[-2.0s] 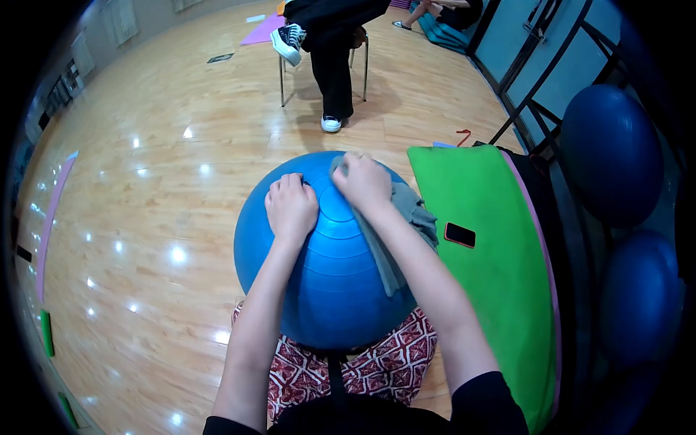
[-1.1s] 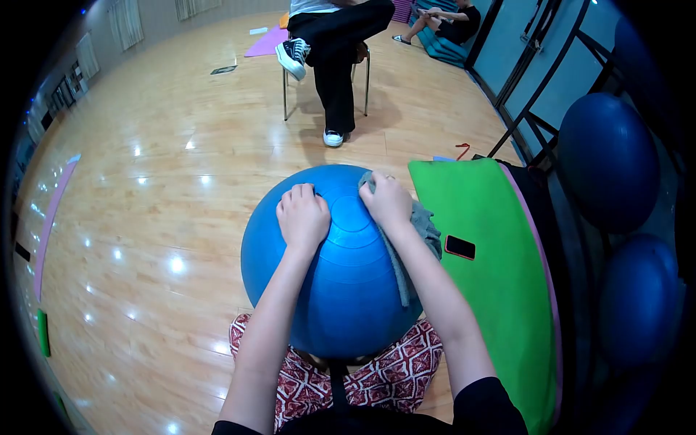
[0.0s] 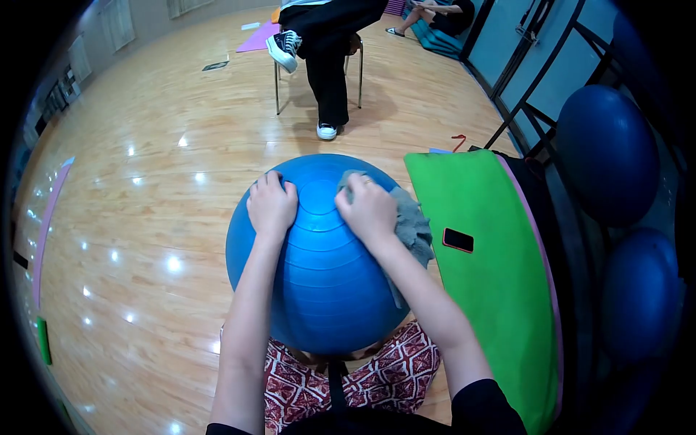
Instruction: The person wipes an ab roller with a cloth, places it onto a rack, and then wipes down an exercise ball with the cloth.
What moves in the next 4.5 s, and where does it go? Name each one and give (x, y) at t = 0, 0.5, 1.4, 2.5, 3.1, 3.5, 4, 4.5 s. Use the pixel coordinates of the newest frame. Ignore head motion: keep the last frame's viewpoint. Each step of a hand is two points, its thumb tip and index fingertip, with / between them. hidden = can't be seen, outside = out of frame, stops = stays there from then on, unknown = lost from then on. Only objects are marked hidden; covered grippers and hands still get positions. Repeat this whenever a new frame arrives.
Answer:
blue exercise ball: (324, 253) (331, 248) (318, 237) (317, 233) (318, 243) (319, 249) (321, 247) (342, 243)
grey-green cloth: (395, 219) (404, 200) (373, 242) (380, 215) (381, 213) (382, 228) (385, 194) (379, 193)
left hand: (287, 182)/(277, 177) (318, 221)/(301, 202) (310, 209)/(287, 188) (313, 195)/(296, 175) (319, 220)/(302, 196) (313, 242)/(297, 215) (329, 242)/(313, 214) (359, 248)/(350, 222)
right hand: (344, 190)/(353, 190) (358, 169)/(365, 169) (342, 192)/(351, 195) (354, 170)/(362, 174) (326, 161)/(337, 162) (355, 175)/(363, 174) (328, 162)/(337, 163) (323, 164)/(332, 162)

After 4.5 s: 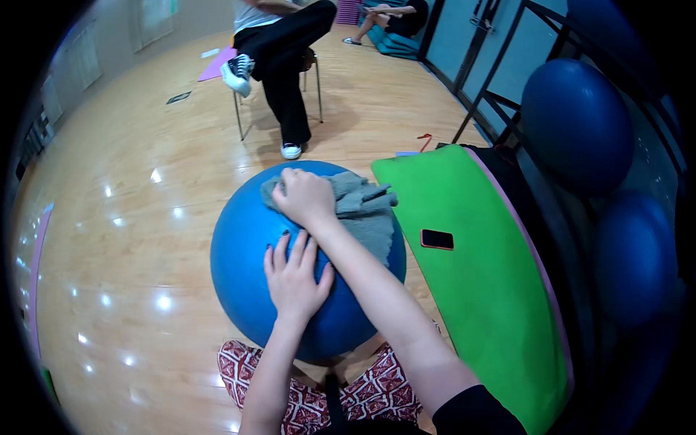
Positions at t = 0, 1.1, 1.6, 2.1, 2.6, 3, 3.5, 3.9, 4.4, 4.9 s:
blue exercise ball: (308, 261) (307, 262) (305, 241) (302, 254) (295, 289) (276, 267) (267, 253) (277, 254) (274, 255) (276, 265)
grey-green cloth: (340, 206) (360, 202) (310, 175) (332, 163) (318, 209) (302, 201) (289, 185) (303, 193) (316, 190) (326, 193)
left hand: (326, 264)/(313, 239) (302, 260)/(292, 232) (269, 223)/(271, 201) (280, 222)/(283, 199) (263, 243)/(256, 224) (235, 208)/(230, 197) (219, 187)/(216, 196) (229, 213)/(225, 204) (233, 224)/(229, 214) (227, 235)/(222, 224)
right hand: (280, 184)/(289, 181) (289, 160)/(308, 162) (283, 177)/(292, 157) (329, 154)/(341, 147) (311, 175)/(323, 158) (246, 204)/(253, 183) (238, 180)/(244, 163) (246, 194)/(255, 174) (282, 176)/(295, 165) (294, 179)/(308, 168)

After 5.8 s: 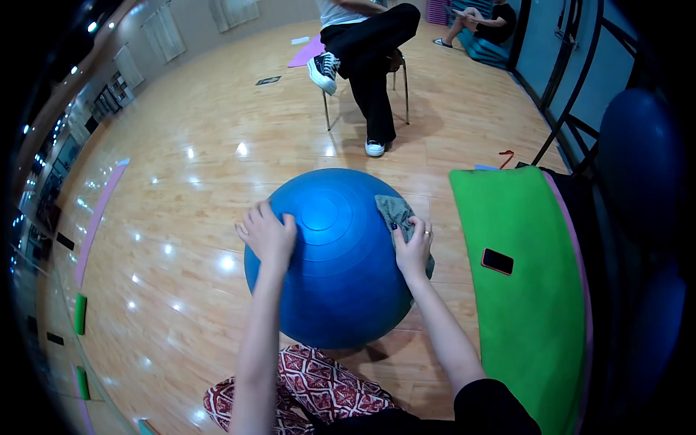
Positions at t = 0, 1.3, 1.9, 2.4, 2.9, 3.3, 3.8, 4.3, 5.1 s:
blue exercise ball: (333, 259) (320, 249) (326, 255) (340, 260) (343, 264) (336, 266) (314, 256) (301, 254) (291, 262)
grey-green cloth: (401, 225) (356, 195) (353, 188) (369, 200) (417, 222) (353, 214) (324, 209) (321, 213) (309, 215)
left hand: (284, 214)/(269, 203) (326, 250)/(317, 220) (329, 259)/(325, 225) (359, 278)/(359, 247) (374, 283)/(377, 261) (347, 288)/(355, 269) (266, 252)/(254, 225) (296, 237)/(268, 222) (273, 271)/(250, 250)
right hand: (394, 229)/(408, 220) (351, 187)/(359, 177) (338, 182)/(344, 169) (355, 189)/(361, 179) (411, 199)/(419, 195) (342, 212)/(345, 198) (314, 210)/(319, 193) (305, 218)/(313, 199) (301, 226)/(296, 216)

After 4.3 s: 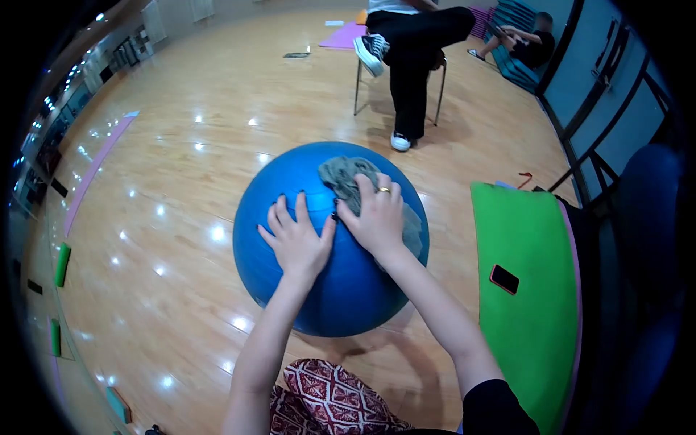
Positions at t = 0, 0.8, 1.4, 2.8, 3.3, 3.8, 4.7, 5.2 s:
blue exercise ball: (331, 239) (316, 247) (337, 254) (328, 248) (323, 251) (311, 249) (315, 255) (320, 255)
grey-green cloth: (367, 196) (351, 195) (372, 180) (367, 229) (366, 167) (359, 222) (359, 191) (344, 181)
left hand: (329, 219)/(298, 195) (292, 255)/(268, 225) (326, 273)/(309, 238) (320, 239)/(306, 215) (311, 246)/(297, 223) (253, 224)/(234, 197) (331, 279)/(298, 250) (346, 278)/(316, 250)
right hand: (346, 199)/(360, 179) (338, 207)/(335, 194) (374, 174)/(376, 165) (343, 238)/(344, 226) (363, 166)/(369, 156) (339, 208)/(346, 193) (341, 190)/(341, 177) (314, 167)/(312, 155)

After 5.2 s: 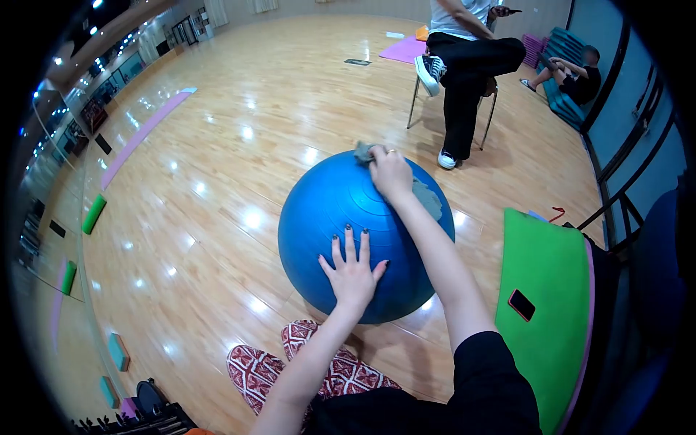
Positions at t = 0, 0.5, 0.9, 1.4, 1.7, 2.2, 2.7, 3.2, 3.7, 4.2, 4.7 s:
blue exercise ball: (365, 237) (358, 235) (364, 233) (358, 223) (352, 224) (345, 223) (326, 221) (308, 226) (306, 230) (301, 224) (298, 228)
grey-green cloth: (396, 181) (374, 209) (398, 172) (400, 199) (377, 208) (406, 200) (347, 211) (327, 208) (330, 189) (320, 214) (321, 202)
left hand: (383, 262)/(364, 232) (361, 258)/(338, 231) (372, 253)/(355, 224) (318, 217)/(304, 192) (351, 251)/(337, 218) (330, 246)/(313, 216) (288, 246)/(269, 220) (317, 259)/(284, 224) (320, 279)/(286, 241) (263, 263)/(238, 223) (296, 281)/(269, 238)
right hand: (372, 164)/(372, 154) (343, 217)/(339, 207) (399, 169)/(404, 159) (380, 196)/(384, 184) (354, 208)/(356, 194) (398, 191)/(405, 181) (344, 210)/(341, 200) (311, 204)/(310, 193) (324, 178)/(321, 165) (305, 208)/(303, 198) (315, 191)/(314, 181)

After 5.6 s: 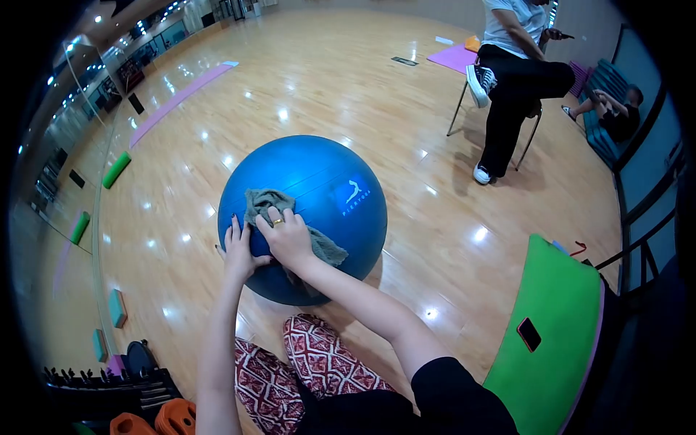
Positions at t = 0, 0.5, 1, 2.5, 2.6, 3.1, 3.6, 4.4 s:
blue exercise ball: (302, 220) (298, 224) (296, 228) (243, 243) (237, 247) (221, 258) (270, 235) (385, 226)
grey-green cloth: (289, 232) (323, 195) (294, 222) (255, 210) (260, 205) (270, 215) (322, 199) (454, 205)
left hand: (270, 262)/(246, 219) (275, 271)/(249, 225) (285, 276)/(258, 231) (233, 289)/(194, 253) (222, 297)/(184, 261) (204, 299)/(172, 271) (288, 258)/(260, 211) (362, 214)/(361, 186)
right hand: (267, 229)/(263, 218) (322, 169)/(322, 156) (271, 220)/(262, 210) (248, 195)/(244, 184) (253, 189)/(251, 177) (265, 199)/(264, 186) (315, 199)/(317, 185) (444, 201)/(448, 187)

